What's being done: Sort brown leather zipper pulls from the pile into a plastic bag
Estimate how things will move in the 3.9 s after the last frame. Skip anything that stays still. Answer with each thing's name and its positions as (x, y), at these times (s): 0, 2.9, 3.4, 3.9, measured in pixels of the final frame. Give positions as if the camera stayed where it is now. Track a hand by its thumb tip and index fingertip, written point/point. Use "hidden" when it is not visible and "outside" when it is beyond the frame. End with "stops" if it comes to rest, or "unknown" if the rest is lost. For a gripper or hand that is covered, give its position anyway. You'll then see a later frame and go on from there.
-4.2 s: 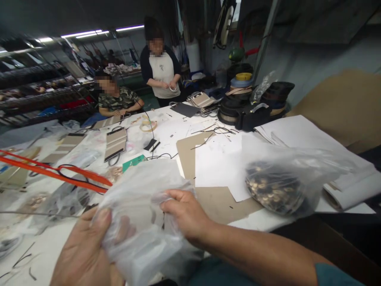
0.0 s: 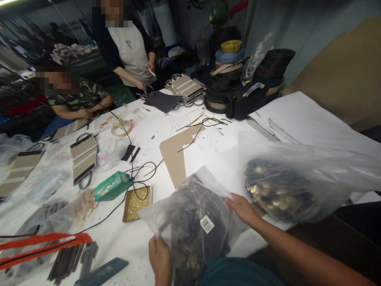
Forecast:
translucent plastic bag with barcode label: (192, 226) hidden hidden (173, 192)
pile of brown leather zipper pulls: (190, 230) hidden hidden (214, 182)

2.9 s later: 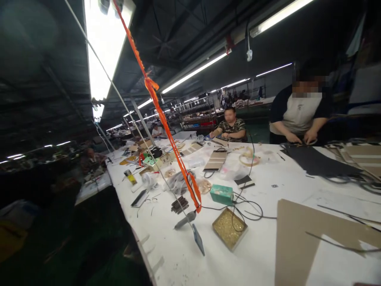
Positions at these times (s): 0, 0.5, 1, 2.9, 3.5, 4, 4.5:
translucent plastic bag with barcode label: hidden hidden (339, 276) outside outside outside hidden

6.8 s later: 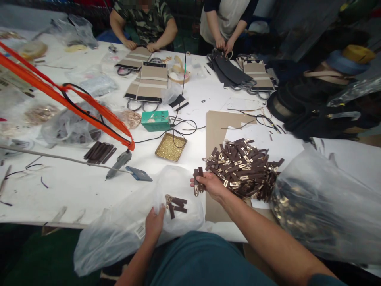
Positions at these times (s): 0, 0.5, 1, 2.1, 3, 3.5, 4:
small bunch of brown leather zipper pulls: (203, 180) (175, 206) (175, 206) hidden hidden hidden hidden

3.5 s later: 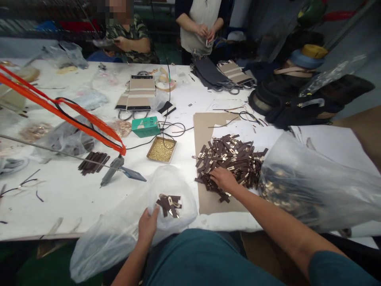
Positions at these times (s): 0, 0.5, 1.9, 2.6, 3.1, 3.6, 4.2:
brown leather zipper pull: hidden hidden hidden (206, 182) (193, 182) hidden hidden
left hand: (158, 206)/(158, 207) (161, 205)/(161, 205) stops
right hand: (213, 177)/(212, 176) (214, 179)/(212, 178) (209, 169)/(212, 171) (211, 183)/(210, 180) (192, 183)/(194, 183) (206, 182)/(206, 179) (199, 183)/(195, 179)

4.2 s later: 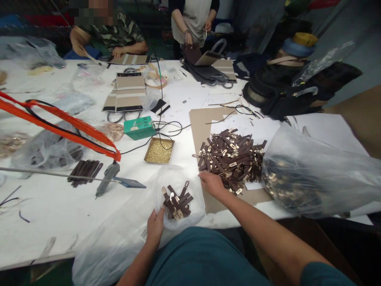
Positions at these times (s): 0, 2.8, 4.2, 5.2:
translucent plastic bag with barcode label: (143, 224) (117, 274) stops
smartphone on a cable: (130, 184) (130, 184) (101, 206) (123, 208)
left hand: (163, 206)/(165, 208) (140, 199)/(112, 190) (88, 226)/(82, 183) (112, 223)/(99, 190)

